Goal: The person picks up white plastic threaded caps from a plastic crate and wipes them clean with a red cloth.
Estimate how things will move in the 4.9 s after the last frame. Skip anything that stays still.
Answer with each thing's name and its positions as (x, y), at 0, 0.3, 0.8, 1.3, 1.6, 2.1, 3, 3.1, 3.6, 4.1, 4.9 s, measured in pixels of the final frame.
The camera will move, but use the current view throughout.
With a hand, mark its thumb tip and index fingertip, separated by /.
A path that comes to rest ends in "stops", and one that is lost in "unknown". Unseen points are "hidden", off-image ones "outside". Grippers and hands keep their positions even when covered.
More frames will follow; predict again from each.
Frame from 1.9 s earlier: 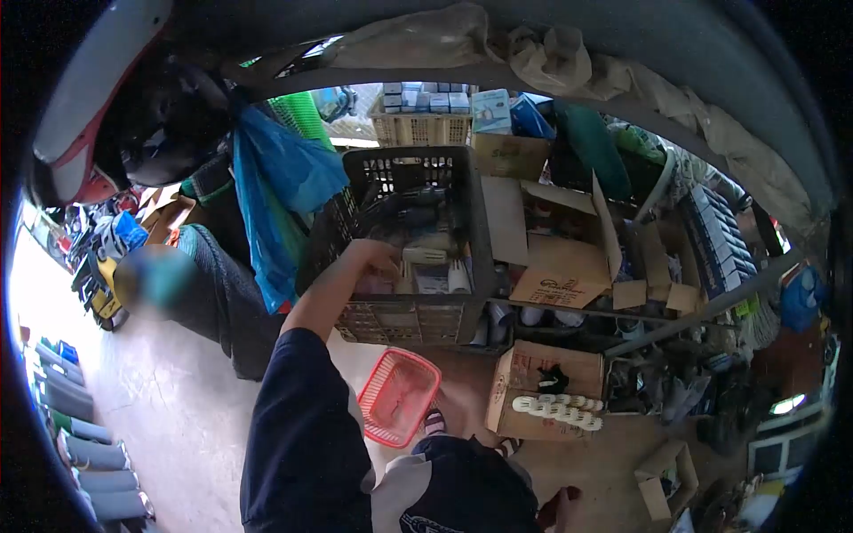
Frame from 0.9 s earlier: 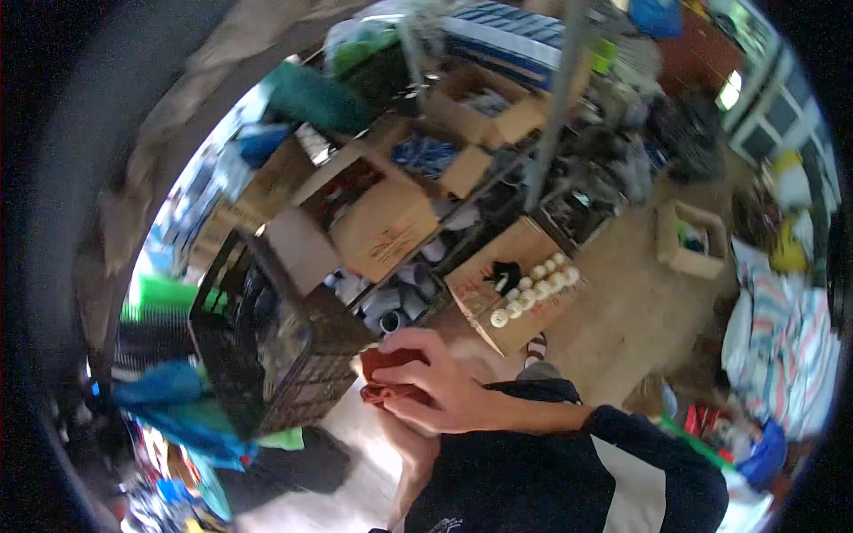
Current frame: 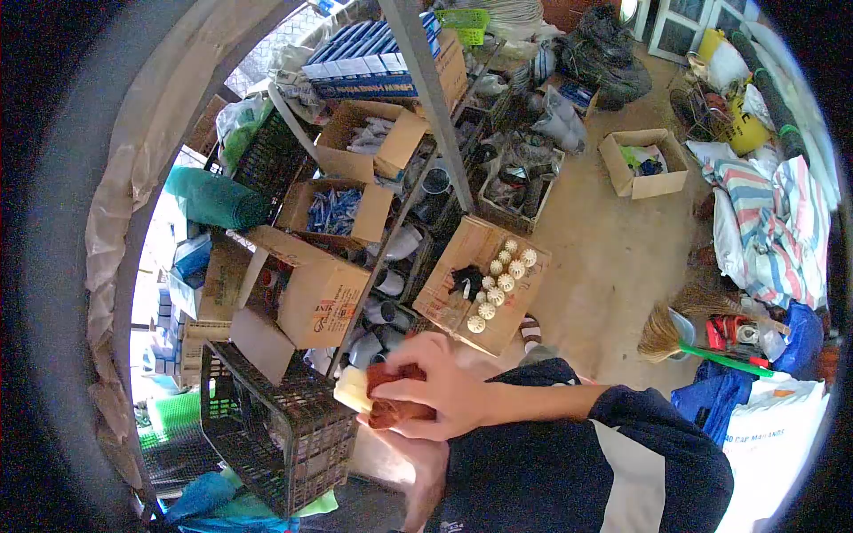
red cloth: (397, 397) (391, 415) (404, 381) (397, 356) (408, 364) (398, 346) (380, 392) (390, 412) (403, 419) (385, 390) (406, 370)
white slotted plastic cap: (357, 390) (338, 389) (368, 374) (390, 392) (390, 378) (418, 396) (370, 382) (356, 378) (353, 404) (383, 412) (390, 379)
left hand: (349, 418)/(366, 377) (335, 422)/(328, 384) (371, 397)/(347, 364) (400, 411)/(375, 370) (378, 402)/(375, 362) (385, 394)/(384, 363) (356, 397)/(378, 366) (323, 396)/(342, 359) (325, 414)/(333, 369) (361, 410)/(360, 372) (360, 378)/(372, 355)
right hand: (399, 427)/(377, 387) (396, 439)/(370, 402) (398, 398)/(384, 336) (398, 392)/(386, 319) (405, 386)/(391, 323) (399, 368)/(384, 311) (387, 404)/(362, 350) (394, 421)/(369, 376) (402, 430)/(382, 374) (391, 405)/(375, 344) (399, 392)/(390, 327)

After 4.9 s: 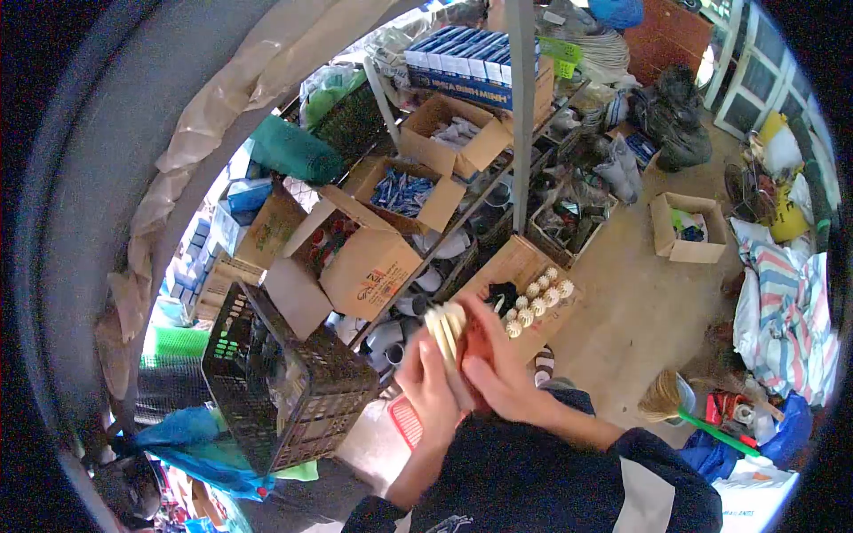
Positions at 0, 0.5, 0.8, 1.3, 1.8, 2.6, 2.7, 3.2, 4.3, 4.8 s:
red cloth: (476, 341) (488, 326) (485, 352) (473, 320) (465, 367) (492, 365) (494, 368) (531, 400) (480, 380) (556, 360)
white slotted plastic cap: (452, 349) (477, 359) (465, 360) (468, 367) (419, 353) (433, 360) (448, 369) (466, 365) (462, 392) (502, 358)
left hand: (425, 341)/(438, 324) (459, 352)/(468, 338) (433, 363)/(442, 336) (445, 364)/(460, 340) (388, 340)/(407, 321) (439, 371)/(427, 338) (463, 389)/(437, 345) (432, 379)/(431, 330) (475, 397)/(467, 367) (526, 355)/(519, 329)
right hand: (465, 360)/(470, 299) (492, 326)/(482, 279) (480, 360)/(475, 309) (471, 345)/(479, 287) (455, 383)/(465, 335) (473, 386)/(478, 340) (474, 399)/(476, 351) (503, 337)/(477, 379) (475, 368)/(481, 364) (547, 317)/(533, 330)

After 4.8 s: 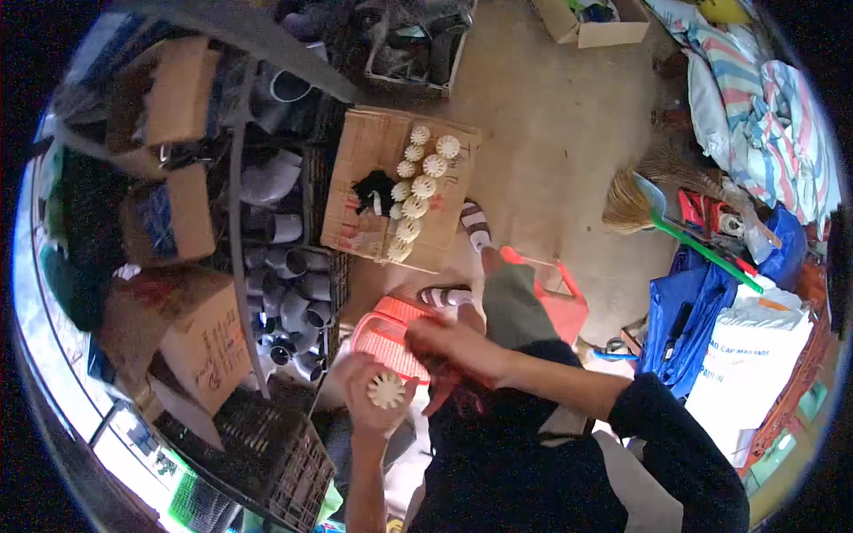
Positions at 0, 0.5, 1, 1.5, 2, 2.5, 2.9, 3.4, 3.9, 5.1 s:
red cloth: (460, 386) (606, 296) (599, 312) (600, 306) (599, 296) (493, 196) (342, 382) (445, 382) (467, 385) outside
white slotted plastic cap: (386, 390) (365, 152) (388, 129) stops
white slotted plastic cap: hidden hidden hidden hidden hidden hidden hidden hidden (271, 442) outside
left hand: (414, 377)/(378, 363) (369, 143)/(348, 143) (395, 128)/(377, 120) (398, 133)/(377, 122) (375, 220)/(357, 218) (374, 424)/(365, 417) outside (270, 455)/(264, 446) (258, 444)/(251, 434) outside
right hand: (414, 319)/(404, 339) (607, 262)/(604, 276) (596, 284)/(596, 293) (597, 281)/(597, 291) (604, 268)/(599, 282) (497, 158)/(469, 175) (308, 366)/(298, 372) (404, 382)/(418, 362) (439, 381)/(467, 383) outside

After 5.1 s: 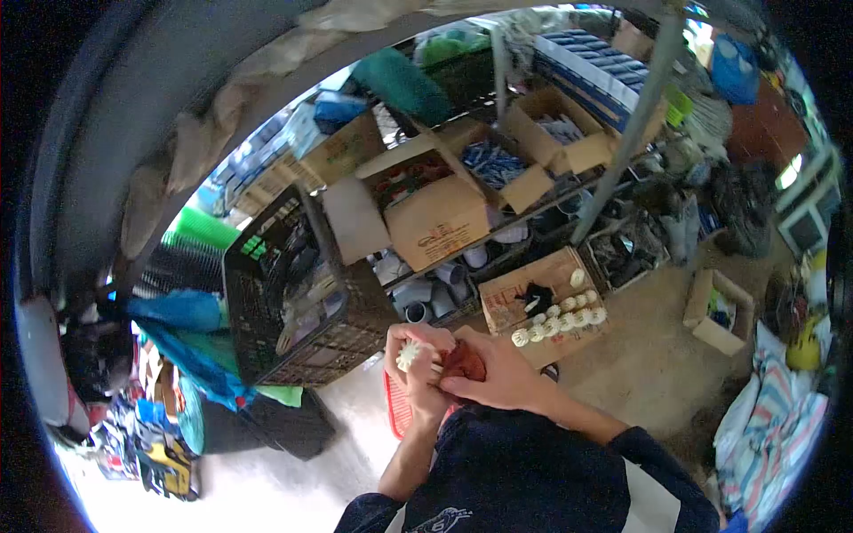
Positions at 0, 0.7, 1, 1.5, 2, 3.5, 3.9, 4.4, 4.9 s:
red cloth: (464, 364) (509, 359) (529, 397) (522, 406) (518, 397) (506, 365) (541, 396) (559, 362) (528, 363)
white slotted plastic cap: (418, 360) (490, 347) (506, 364) (509, 376) (502, 373) (471, 344) (494, 349) (472, 317) (489, 350)
left hand: (418, 348)/(422, 336) (447, 298)/(464, 329) (442, 286)/(464, 313) (450, 307)/(472, 335) (452, 295)/(462, 326) (433, 302)/(444, 324) (432, 294)/(454, 304) (495, 330)/(479, 307) (531, 400)/(528, 356)
right hand: (442, 385)/(449, 348) (496, 389)/(490, 347) (511, 387)/(486, 376) (507, 389)/(484, 392) (495, 380)/(483, 371) (502, 382)/(510, 334) (524, 344)/(495, 369) (570, 327)/(548, 331) (522, 375)/(520, 342)

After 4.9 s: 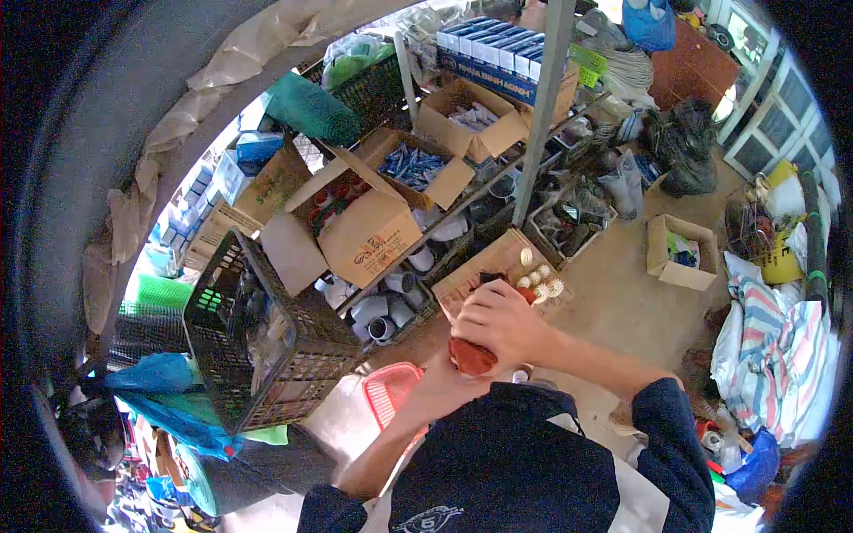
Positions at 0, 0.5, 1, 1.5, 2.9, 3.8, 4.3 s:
red cloth: (473, 352) (474, 338) (456, 325) (481, 294) (508, 293) (477, 352) (504, 332)
white slotted plastic cap: (436, 348) (460, 373) (438, 332) (460, 338) (487, 356) (443, 304) (452, 324)
left hand: (488, 386)/(475, 345) (485, 381)/(465, 346) (472, 352)/(444, 328) (488, 365)/(458, 332) (475, 347)/(488, 340) (440, 308)/(450, 295) (470, 333)/(468, 317)
right hand: (471, 364)/(459, 334) (475, 382)/(442, 350) (455, 343)/(437, 309) (465, 312)/(478, 257) (495, 309)/(503, 275) (461, 386)/(468, 325) (481, 361)/(496, 290)

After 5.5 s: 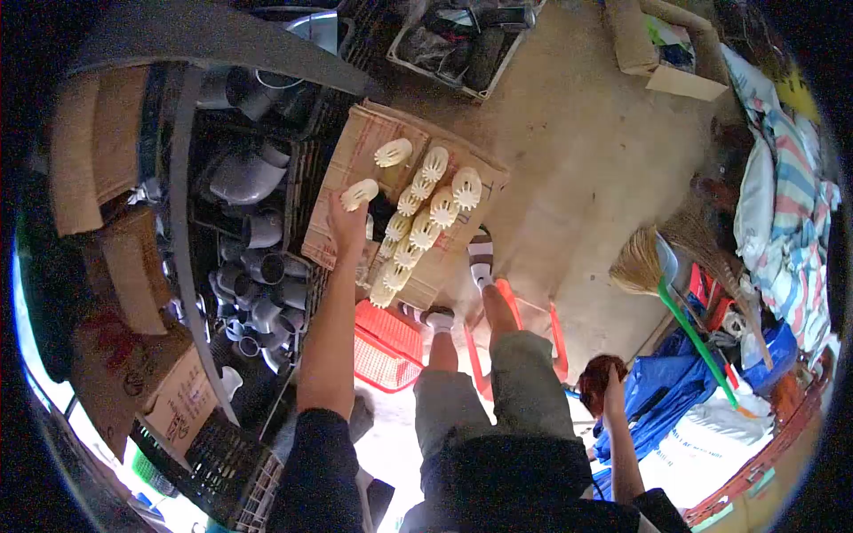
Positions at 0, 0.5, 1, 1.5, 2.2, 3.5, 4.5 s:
red cloth: (600, 384) (589, 401) (590, 365) (487, 396) (487, 461) outside outside
white slotted plastic cap: (359, 195) (382, 174) stops
left hand: (365, 198)/(347, 188) (391, 181)/(360, 158) (386, 338)/(367, 326) (322, 514)/(314, 509) (223, 444)/(211, 432) outside outside
right hand: (614, 362)/(597, 364) (599, 385)/(591, 384) (606, 343)/(588, 340) (494, 382)/(468, 375) (479, 468)/(467, 443) outside outside

